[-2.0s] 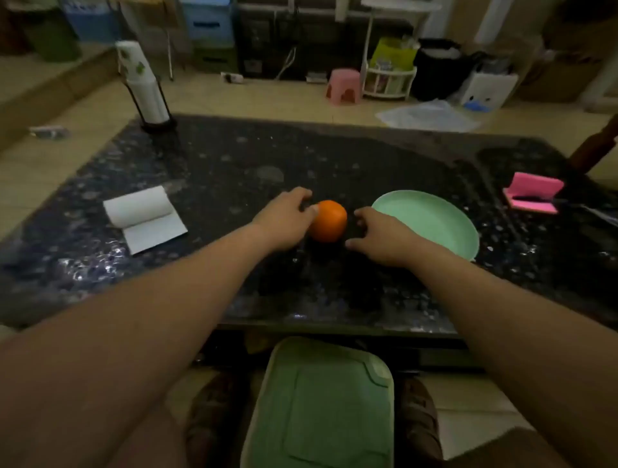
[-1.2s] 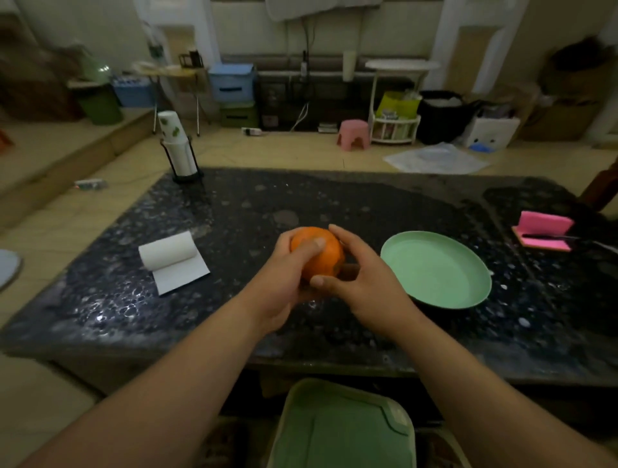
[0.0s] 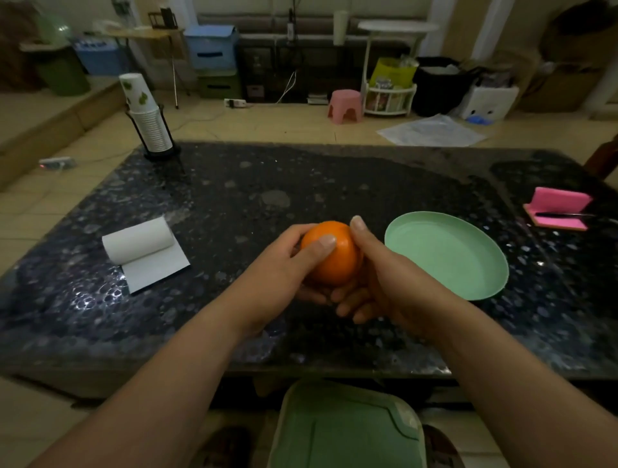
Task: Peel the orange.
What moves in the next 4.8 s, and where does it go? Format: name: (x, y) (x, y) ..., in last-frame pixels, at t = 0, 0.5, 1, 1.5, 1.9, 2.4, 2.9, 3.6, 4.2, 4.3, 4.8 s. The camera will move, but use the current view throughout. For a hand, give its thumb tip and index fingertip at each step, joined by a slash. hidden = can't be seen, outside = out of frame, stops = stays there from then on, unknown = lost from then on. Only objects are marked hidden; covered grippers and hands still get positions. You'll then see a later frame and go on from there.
orange: (331, 253) (337, 261) (336, 265) (335, 272) (335, 263) (337, 255) (337, 257) (334, 263) (322, 273) (322, 275) (328, 263)
left hand: (334, 239)/(333, 228) (336, 258)/(340, 240) (336, 251)/(344, 247) (335, 252)/(342, 255) (325, 256)/(335, 250) (331, 249)/(341, 239) (332, 254)/(340, 234) (325, 259)/(332, 246) (313, 277)/(322, 255) (312, 280)/(320, 257) (315, 265)/(316, 245)
right hand: (353, 220)/(328, 281) (353, 221)/(356, 287) (331, 242)/(324, 242) (329, 247)/(325, 247) (346, 238)/(333, 238) (330, 252)/(342, 226) (330, 261)/(350, 223) (319, 282)/(339, 234) (310, 290)/(322, 245) (311, 289)/(320, 248) (319, 264)/(329, 239)

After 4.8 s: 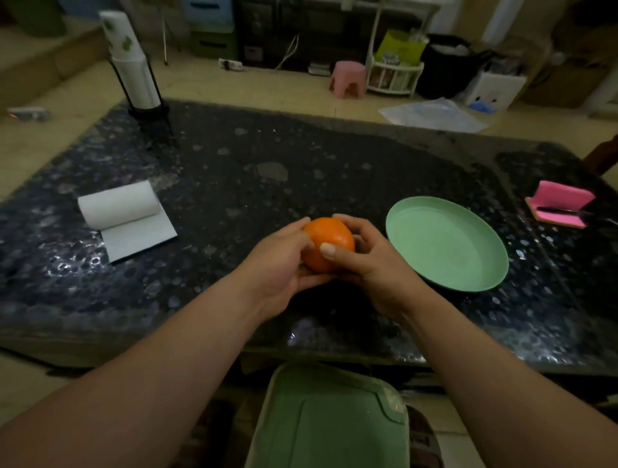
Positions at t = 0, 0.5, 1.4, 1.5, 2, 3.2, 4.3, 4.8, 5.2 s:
orange: (327, 244) (326, 245) (329, 237) (328, 241) (335, 249) (359, 251) (319, 239) (308, 238) (304, 248)
small piece of orange peel: hidden hidden hidden hidden hidden (326, 242) hidden (327, 273) (327, 273)
left hand: (313, 245)/(314, 223) (304, 245)/(316, 213) (314, 232)/(301, 238) (312, 237)/(302, 246) (317, 239)/(308, 248) (322, 241)/(324, 259) (317, 219)/(320, 222) (316, 215)/(308, 217) (326, 222)/(312, 222)
right hand: (319, 244)/(329, 219) (329, 229)/(329, 221) (319, 251)/(343, 216) (315, 257)/(341, 217) (320, 266)/(334, 224) (358, 251)/(355, 239) (342, 224)/(338, 220) (339, 232)/(335, 227) (330, 242)/(327, 248)

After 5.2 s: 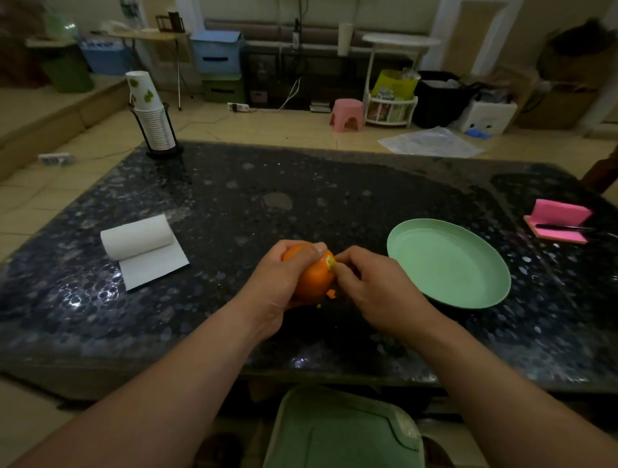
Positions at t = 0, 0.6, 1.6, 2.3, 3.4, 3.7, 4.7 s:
orange: (309, 271) (310, 277) (316, 275) (311, 292) (302, 283) (299, 286) (308, 276)
left hand: (328, 246)/(317, 247) (332, 256)/(320, 253) (325, 237)/(324, 250) (338, 247)/(332, 256) (305, 239)/(307, 254) (315, 235)/(313, 258) (327, 239)/(317, 240)
right hand: (334, 265)/(331, 271) (328, 275)/(331, 273) (358, 253)/(341, 258) (331, 270)/(339, 290) (315, 274)/(325, 278) (321, 278)/(325, 287) (332, 276)/(345, 295)

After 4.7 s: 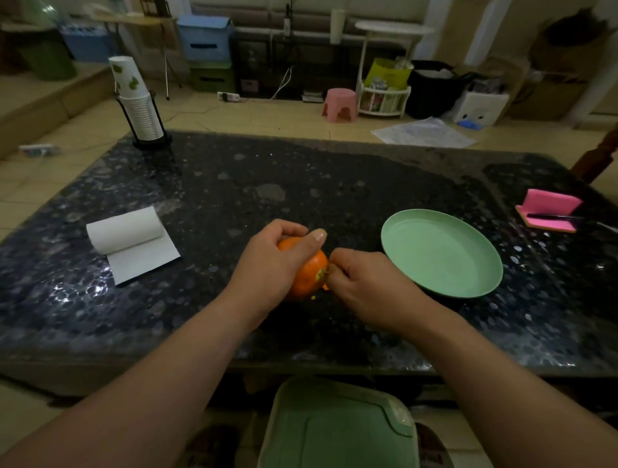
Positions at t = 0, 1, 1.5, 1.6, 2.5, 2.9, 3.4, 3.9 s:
left hand: (321, 229)/(311, 231) (296, 226)/(296, 237) (313, 225)/(308, 233) (314, 217)/(310, 231) (320, 228)/(317, 236) (298, 216)/(304, 230) (313, 222)/(315, 241) (314, 225)/(312, 240)
right hand: (326, 267)/(340, 286) (336, 282)/(334, 278) (327, 257)/(316, 269) (328, 260)/(318, 269) (326, 277)/(317, 263) (329, 253)/(312, 259) (322, 272)/(315, 256) (324, 273)/(313, 252)

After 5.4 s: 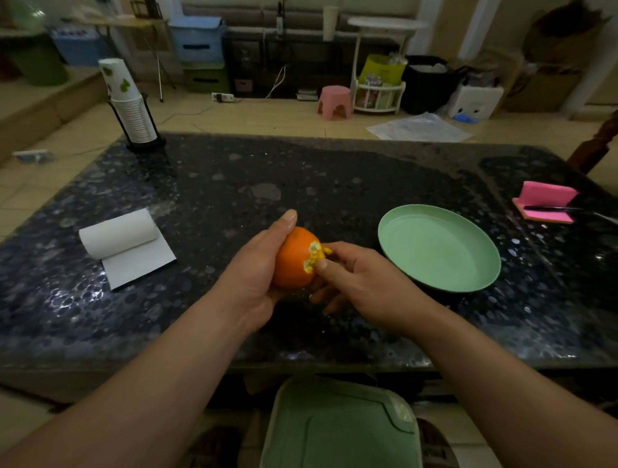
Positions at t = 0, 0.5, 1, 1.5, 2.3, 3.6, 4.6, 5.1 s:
orange: (296, 258) (303, 256) (299, 245) (302, 244) (309, 253) (306, 252) (296, 256) (292, 258)
left hand: (296, 216)/(302, 235) (309, 213)/(305, 224) (294, 207)/(303, 224) (312, 215)/(295, 211) (313, 221)/(309, 231) (285, 206)/(307, 231) (282, 210)/(306, 239) (286, 221)/(320, 246)
right hand: (318, 262)/(308, 252) (320, 264)/(310, 249) (322, 249)/(318, 227) (326, 254)/(312, 264) (332, 253)/(330, 242) (335, 249)/(324, 243) (326, 255)/(337, 276) (326, 245)/(331, 273)

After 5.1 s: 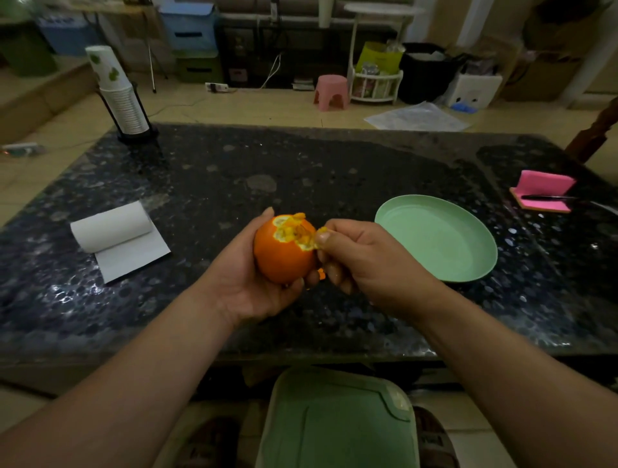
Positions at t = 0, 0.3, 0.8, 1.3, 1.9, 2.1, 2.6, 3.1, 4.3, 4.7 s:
orange: (286, 249) (267, 245) (282, 257) (295, 266) (295, 263) (299, 267) (291, 260) (299, 259) (296, 258) (299, 268)
left hand: (280, 212)/(314, 237) (257, 217)/(294, 243) (279, 215)/(292, 241) (300, 221)/(298, 244) (296, 217)/(302, 242) (302, 221)/(309, 243) (293, 214)/(303, 241) (301, 211)/(306, 234) (297, 209)/(303, 233) (307, 221)/(309, 244)
right hand: (320, 236)/(326, 264) (332, 245)/(327, 262) (305, 251)/(307, 256) (324, 259)/(330, 273) (322, 257)/(311, 247) (322, 265)/(307, 249) (326, 250)/(306, 247) (324, 261)/(315, 244) (332, 255)/(322, 262) (332, 266)/(324, 272)

